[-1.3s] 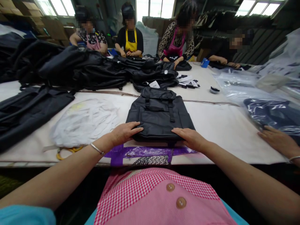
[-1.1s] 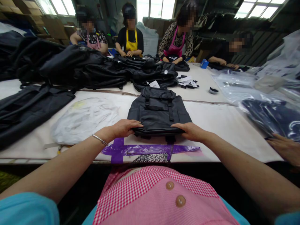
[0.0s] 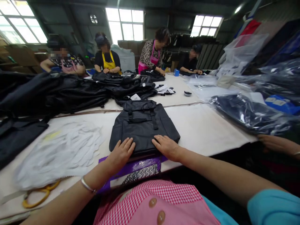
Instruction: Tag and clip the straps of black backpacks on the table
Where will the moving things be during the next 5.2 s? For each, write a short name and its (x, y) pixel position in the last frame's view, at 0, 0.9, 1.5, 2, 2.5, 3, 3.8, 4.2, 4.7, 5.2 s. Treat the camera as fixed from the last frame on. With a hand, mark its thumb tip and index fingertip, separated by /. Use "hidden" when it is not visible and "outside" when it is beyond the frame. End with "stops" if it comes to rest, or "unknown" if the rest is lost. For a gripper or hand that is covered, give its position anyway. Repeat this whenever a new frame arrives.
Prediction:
black flap-top backpack: (142, 127) (143, 139) (141, 131) (144, 136) (141, 131) stops
left hand: (127, 152)/(136, 145) (126, 171)/(134, 166) unknown
right hand: (159, 147)/(152, 141) (164, 165)/(157, 163) (133, 142)/(132, 143) (142, 118)/(142, 115) (143, 127)/(142, 126) (141, 120)/(139, 116) (143, 114)/(143, 115) (142, 115)/(142, 116) (141, 114)/(142, 117) (141, 121)/(140, 126)

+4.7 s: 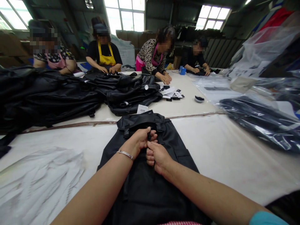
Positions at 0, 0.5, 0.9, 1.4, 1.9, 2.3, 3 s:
black flap-top backpack: (149, 170) (150, 172) (152, 176) (152, 183) (152, 186) (151, 172) (149, 171)
left hand: (150, 128)/(154, 130) (145, 122)/(147, 124) (144, 126)/(148, 127) (154, 160)/(157, 162) (147, 133)/(146, 131) (144, 125)/(145, 127) (145, 154)/(144, 155)
right hand: (147, 142)/(147, 146) (151, 174)/(148, 182) (150, 197)/(146, 208) (152, 177)/(154, 187) outside outside (168, 161)/(162, 159)

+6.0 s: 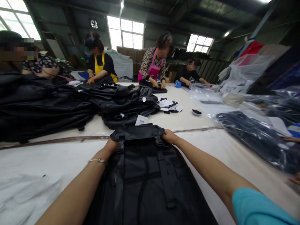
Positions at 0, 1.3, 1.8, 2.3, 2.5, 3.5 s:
black flap-top backpack: (144, 178) (143, 195) (144, 193) (145, 213) (146, 200) (143, 194)
left hand: (125, 139)/(127, 136) (140, 153)/(141, 156) (143, 147)/(143, 145) unknown
right hand: (158, 136)/(155, 135) (143, 157)/(145, 160) (141, 160)/(145, 167) outside (194, 152)/(187, 160) (141, 157)/(140, 152)

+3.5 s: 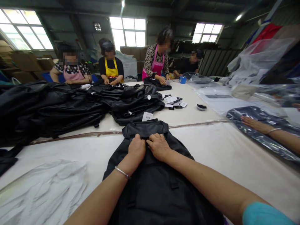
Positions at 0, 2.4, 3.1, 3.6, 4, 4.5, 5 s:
left hand: (143, 143)/(145, 146) (144, 134)/(145, 134) unknown

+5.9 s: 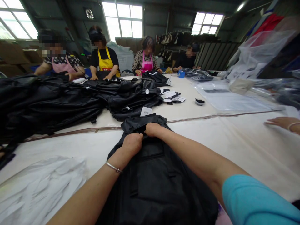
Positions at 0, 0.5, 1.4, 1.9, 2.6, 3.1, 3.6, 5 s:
left hand: (142, 138)/(141, 139) (143, 137)/(143, 137) (144, 140)/(143, 133) (143, 139)/(142, 134) (143, 138)/(141, 135) (141, 133)/(139, 137) (142, 132)/(140, 127) (143, 137)/(146, 134)

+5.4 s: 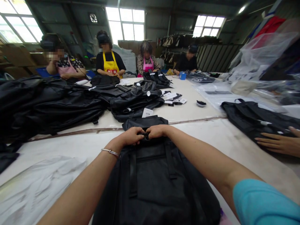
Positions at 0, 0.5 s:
left hand: (144, 137)/(145, 135) (146, 142)/(145, 142)

